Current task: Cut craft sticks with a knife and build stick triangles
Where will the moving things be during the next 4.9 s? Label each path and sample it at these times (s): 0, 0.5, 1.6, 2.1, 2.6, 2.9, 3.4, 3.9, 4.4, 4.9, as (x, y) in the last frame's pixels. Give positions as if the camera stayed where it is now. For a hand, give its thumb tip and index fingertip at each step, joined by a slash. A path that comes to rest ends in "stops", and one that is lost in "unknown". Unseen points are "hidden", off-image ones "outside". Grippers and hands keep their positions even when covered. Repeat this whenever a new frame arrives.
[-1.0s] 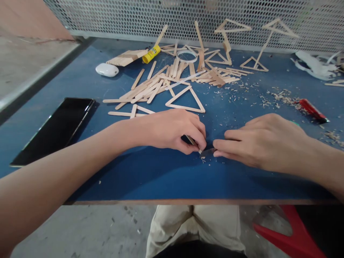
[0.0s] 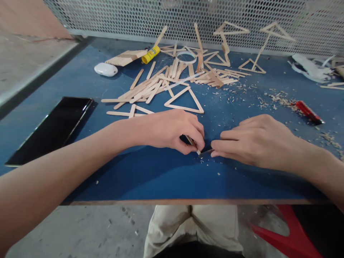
green and black utility knife: (208, 151) (215, 150) hidden (220, 152) (234, 138) (230, 144) (234, 144) (223, 149) (214, 153) (234, 143)

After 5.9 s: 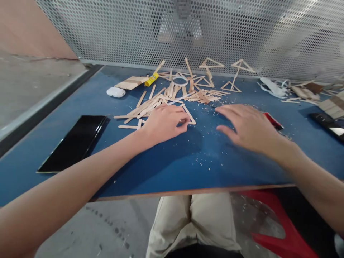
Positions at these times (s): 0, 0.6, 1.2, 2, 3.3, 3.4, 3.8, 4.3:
left hand: (186, 123)/(187, 124) (184, 123)/(185, 125) (196, 119)/(196, 120) (199, 126)/(200, 124) (196, 126)/(194, 128) stops
right hand: (217, 129)/(215, 112) (233, 168)/(245, 141) (200, 126)/(196, 119) (203, 115)/(199, 119) (193, 122)/(189, 118) (194, 121)/(191, 119) (194, 121)/(191, 122) (193, 122)/(191, 122)

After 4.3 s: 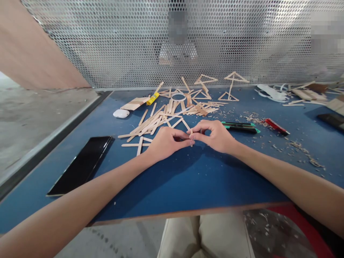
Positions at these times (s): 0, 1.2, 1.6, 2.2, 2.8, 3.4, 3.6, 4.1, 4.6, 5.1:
pair of trimmed craft sticks: (191, 137) (195, 141) (197, 148) (194, 151) (192, 131) (193, 129) (193, 130) (193, 131) (187, 125) (191, 131)
left hand: (195, 143)/(192, 144) (199, 145)/(198, 146) (199, 152)/(200, 152) (197, 154)/(198, 155) (190, 135)/(191, 137) (184, 134)/(186, 135) (183, 134)/(186, 136) (186, 135)/(188, 135) (188, 129)/(186, 128) (188, 134)/(191, 131)
right hand: (191, 137)/(190, 137) (198, 130)/(191, 128) (197, 136)/(195, 136) (198, 137)/(196, 137) (199, 128)/(199, 131) (197, 134)/(196, 129) (197, 134)/(196, 130) (197, 134)/(199, 134) (200, 129)/(203, 129) (197, 132)/(199, 133)

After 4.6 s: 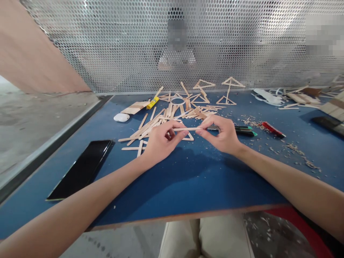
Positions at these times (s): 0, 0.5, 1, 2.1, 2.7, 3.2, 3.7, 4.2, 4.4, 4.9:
green and black utility knife: (242, 130) (242, 130) (242, 130) (218, 149) (194, 163) stops
pair of trimmed craft sticks: (187, 129) (190, 134) (193, 141) (195, 165) (187, 165) (187, 164) stops
left hand: (187, 132)/(185, 132) (188, 137)/(190, 134) (187, 143)/(189, 144) (193, 162)/(197, 167) (187, 165)/(191, 171) (188, 162)/(189, 170) (186, 164)/(188, 168) (186, 166)/(187, 172) (186, 166)/(186, 170) (186, 166)/(186, 169)
right hand: (198, 132)/(202, 132) (196, 136)/(198, 136) (205, 134)/(204, 129) (212, 157)/(204, 156) (197, 164)/(204, 162) (195, 166)/(203, 161) stops

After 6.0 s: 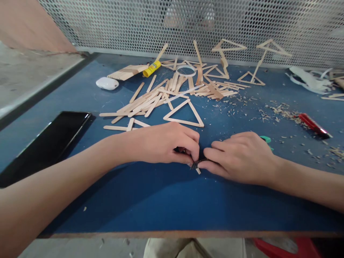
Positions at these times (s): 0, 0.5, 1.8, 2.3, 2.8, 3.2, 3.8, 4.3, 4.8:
right hand: (201, 165)/(217, 159) (201, 165)/(216, 160) (202, 166)/(216, 158) (204, 167)/(218, 160) (201, 169)/(217, 160) (203, 170)/(218, 163) (211, 165)/(224, 159) (202, 167)/(213, 157) (202, 167)/(215, 159)

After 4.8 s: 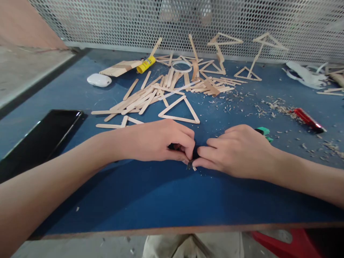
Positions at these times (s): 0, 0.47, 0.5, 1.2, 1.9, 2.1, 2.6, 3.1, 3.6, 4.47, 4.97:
green and black utility knife: (193, 162) (199, 165) (200, 168) (205, 163) (206, 163) (206, 164) (206, 164) (252, 98) (303, 119) hidden hidden
pair of trimmed craft sticks: (192, 164) (191, 164) (192, 165) (186, 160) (184, 156) (184, 156) (188, 150) (188, 140) (186, 141) (209, 135) (210, 134)
craft stick triangle: (130, 122) (130, 122) (130, 122) (130, 122) (130, 122) (130, 122) (130, 122) (130, 122) (130, 122) (171, 165) (171, 160)
left hand: (188, 159)/(189, 167) (188, 161)/(188, 167) (187, 162)/(188, 167) (186, 163)/(190, 169) (172, 155)/(187, 146) (172, 155)/(185, 148) (174, 147)/(176, 152) (175, 124)/(182, 119) (114, 124)/(119, 114) (129, 193)/(135, 174) (65, 137)/(40, 136)
right hand: (197, 163)/(211, 156) (203, 164)/(216, 154) (203, 164)/(217, 154) (204, 160)/(217, 153) (205, 160)/(220, 152) (205, 160)/(220, 152) (205, 160)/(219, 152) (234, 104)/(239, 113) (200, 156)/(196, 139) (228, 140)/(230, 139) (227, 140)/(230, 137)

